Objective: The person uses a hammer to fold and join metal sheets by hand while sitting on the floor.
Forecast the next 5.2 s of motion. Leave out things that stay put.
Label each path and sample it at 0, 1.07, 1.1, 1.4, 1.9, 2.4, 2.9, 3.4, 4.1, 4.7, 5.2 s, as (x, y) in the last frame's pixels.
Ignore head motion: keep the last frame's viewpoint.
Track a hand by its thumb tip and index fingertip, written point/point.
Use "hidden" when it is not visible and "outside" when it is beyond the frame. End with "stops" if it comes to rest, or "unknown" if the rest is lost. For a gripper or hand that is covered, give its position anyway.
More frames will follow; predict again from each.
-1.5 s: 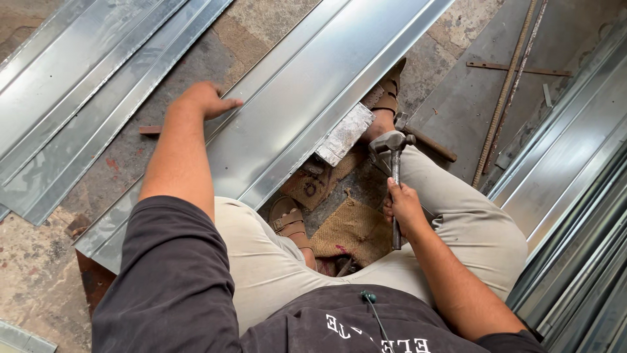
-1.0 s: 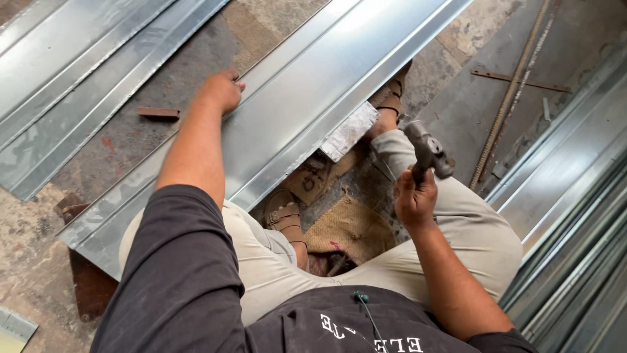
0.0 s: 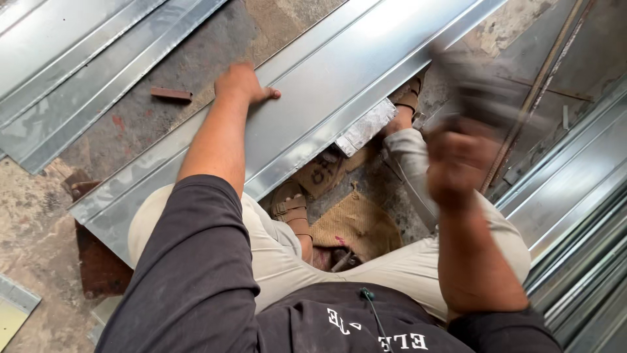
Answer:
ball-peen hammer: (475, 113) (367, 148) (372, 146) (604, 156) (418, 103) (380, 137) (477, 188) (592, 184) (600, 228) (609, 144) (457, 88)
long ribbed galvanized metal sheet: (299, 103) (287, 127) (287, 123) (292, 120) (288, 122) (289, 118) (284, 120) (288, 115) (286, 120) stops
left hand: (279, 95)/(246, 67) (275, 96)/(241, 75) (275, 98)/(242, 75) (276, 97)/(241, 78) (272, 99)/(237, 77) (271, 98)/(235, 78) (269, 98)/(233, 81) (269, 95)/(234, 77) (265, 100)/(229, 79) (261, 102)/(227, 82) (264, 98)/(231, 83)
right hand: (449, 148)/(434, 142) (375, 151)/(375, 149) (376, 149)/(378, 151) (555, 176)/(517, 151) (427, 124)/(416, 144) (385, 138)/(388, 142) (446, 162)/(424, 145) (569, 188)/(522, 146) (564, 225)/(530, 171) (555, 156)/(517, 132) (454, 113)/(443, 117)

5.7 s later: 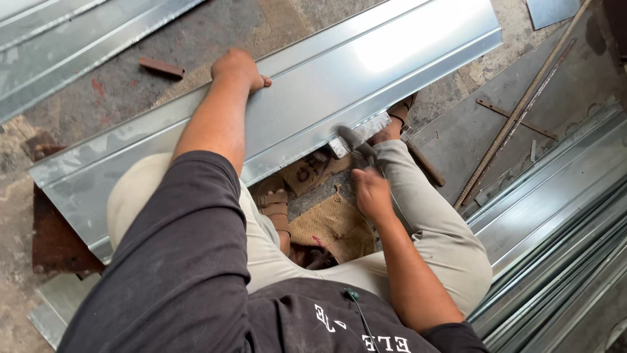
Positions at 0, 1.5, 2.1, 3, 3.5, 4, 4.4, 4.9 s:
ball-peen hammer: (361, 163) (396, 139) (379, 142) (542, 186) (445, 123) (377, 145) (478, 194) (533, 177)
long ribbed galvanized metal sheet: (279, 113) (278, 115) (275, 110) (273, 117) (266, 119) (271, 117) stops
right hand: (364, 178)/(363, 180) (399, 156)/(391, 170) (384, 162)/(382, 172) (503, 196)/(473, 177) (440, 152)/(425, 165) (381, 157)/(380, 174) (439, 185)/(421, 169) (481, 186)/(460, 166)

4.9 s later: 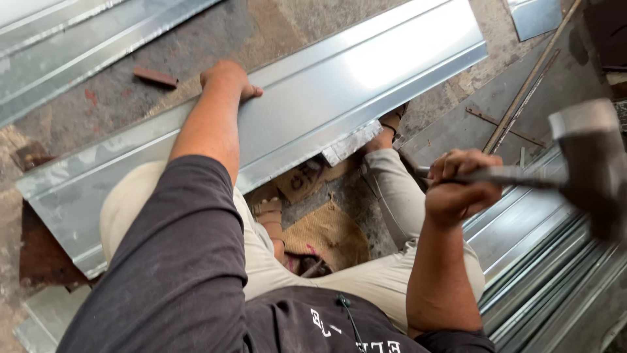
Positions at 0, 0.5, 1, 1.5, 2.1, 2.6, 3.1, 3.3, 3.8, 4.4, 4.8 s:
ball-peen hammer: (524, 180) (438, 128) (384, 138) (372, 150) (378, 149) (420, 152) (475, 152) (380, 148) (390, 144) (398, 162) (412, 162)
long ribbed galvanized metal sheet: (267, 120) (261, 126) (260, 123) (258, 125) (262, 126) (261, 124) (256, 126) (252, 131) (250, 129) (236, 124) (235, 135)
left hand: (265, 93)/(233, 80) (259, 91)/(225, 79) (260, 94)/(226, 80) (258, 95)/(226, 82) (261, 95)/(228, 79) (260, 95)/(227, 83) (258, 95)/(224, 80) (256, 96)/(224, 81) (254, 96)/(222, 82) (216, 96)/(210, 67) (218, 109)/(198, 91)
right hand: (474, 189)/(453, 170) (421, 152)/(412, 163) (384, 157)/(377, 167) (375, 161)/(374, 165) (383, 156)/(381, 163) (409, 165)/(400, 164) (448, 164)/(428, 160) (386, 153)/(383, 162) (388, 157)/(381, 164) (401, 172)/(385, 188) (407, 172)/(393, 186)

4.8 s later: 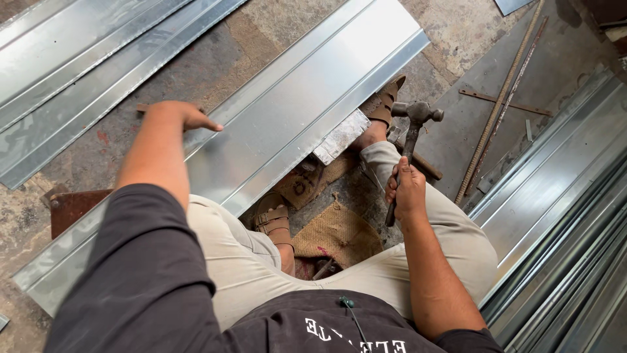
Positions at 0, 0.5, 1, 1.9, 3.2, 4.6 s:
ball-peen hammer: (409, 147) (424, 146) (471, 156) (530, 174) (541, 178) (537, 203)
long ribbed galvanized metal sheet: (240, 152) (235, 161) (222, 156) (220, 162) (214, 166) (212, 167)
left hand: (219, 131)/(200, 118) (242, 86)/(223, 92) (241, 76)/(229, 87) (241, 80)/(228, 92) (235, 89)/(219, 96) (230, 89)/(214, 97)
right hand: (406, 158)/(395, 175) (412, 160)/(404, 162) (451, 167)/(448, 164) (499, 188)/(495, 156) (526, 195)/(496, 164) (477, 175)/(461, 151)

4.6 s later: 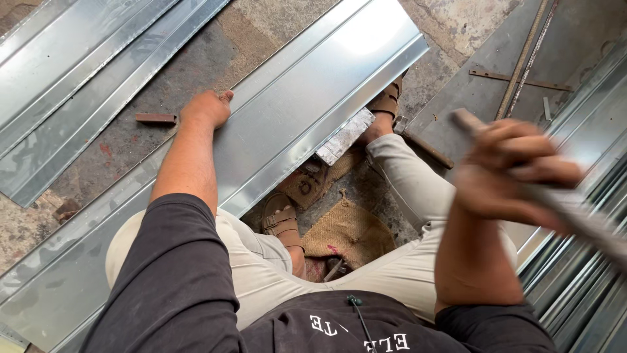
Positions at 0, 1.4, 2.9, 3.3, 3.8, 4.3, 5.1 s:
ball-peen hammer: (558, 201) (445, 162) (357, 169) (495, 176) (415, 127) (365, 154) (407, 115)
long ribbed galvanized metal sheet: (218, 172) (217, 173) (231, 168) (233, 167) (231, 168) (219, 176) (220, 175)
right hand: (492, 173)/(472, 147) (425, 158)/(412, 142) (351, 182)/(361, 184) (423, 188)/(417, 174) (402, 158)/(403, 161) (367, 167)/(374, 169) (408, 142)/(401, 155)

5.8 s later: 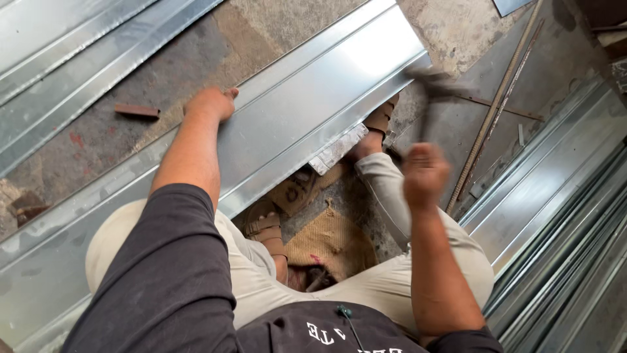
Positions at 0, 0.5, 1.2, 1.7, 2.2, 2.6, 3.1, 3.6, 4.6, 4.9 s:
ball-peen hammer: (426, 116) (371, 147) (386, 142) (381, 144) (410, 138) (402, 153) (420, 171) (413, 170) (415, 165) (419, 170)
long ribbed galvanized metal sheet: (211, 170) (213, 167) (209, 168) (211, 166) (209, 169) (202, 171) (192, 181) (189, 190) (178, 199) (177, 202)
left hand: (234, 87)/(216, 97) (235, 86)/(217, 95) (233, 86)/(217, 95) (235, 85)/(217, 93) (234, 86)/(215, 95) (230, 91)/(212, 97) (216, 116)/(195, 113) (233, 86)/(214, 98) (266, 98)/(240, 63) (264, 108)/(237, 67)
right hand: (418, 144)/(410, 154) (373, 160)/(377, 169) (386, 154)/(388, 161) (381, 158)/(383, 163) (394, 148)/(394, 152) (393, 165)/(393, 176) (407, 169)/(404, 186) (398, 173)/(396, 182) (406, 174)/(401, 177) (409, 179)/(403, 181)

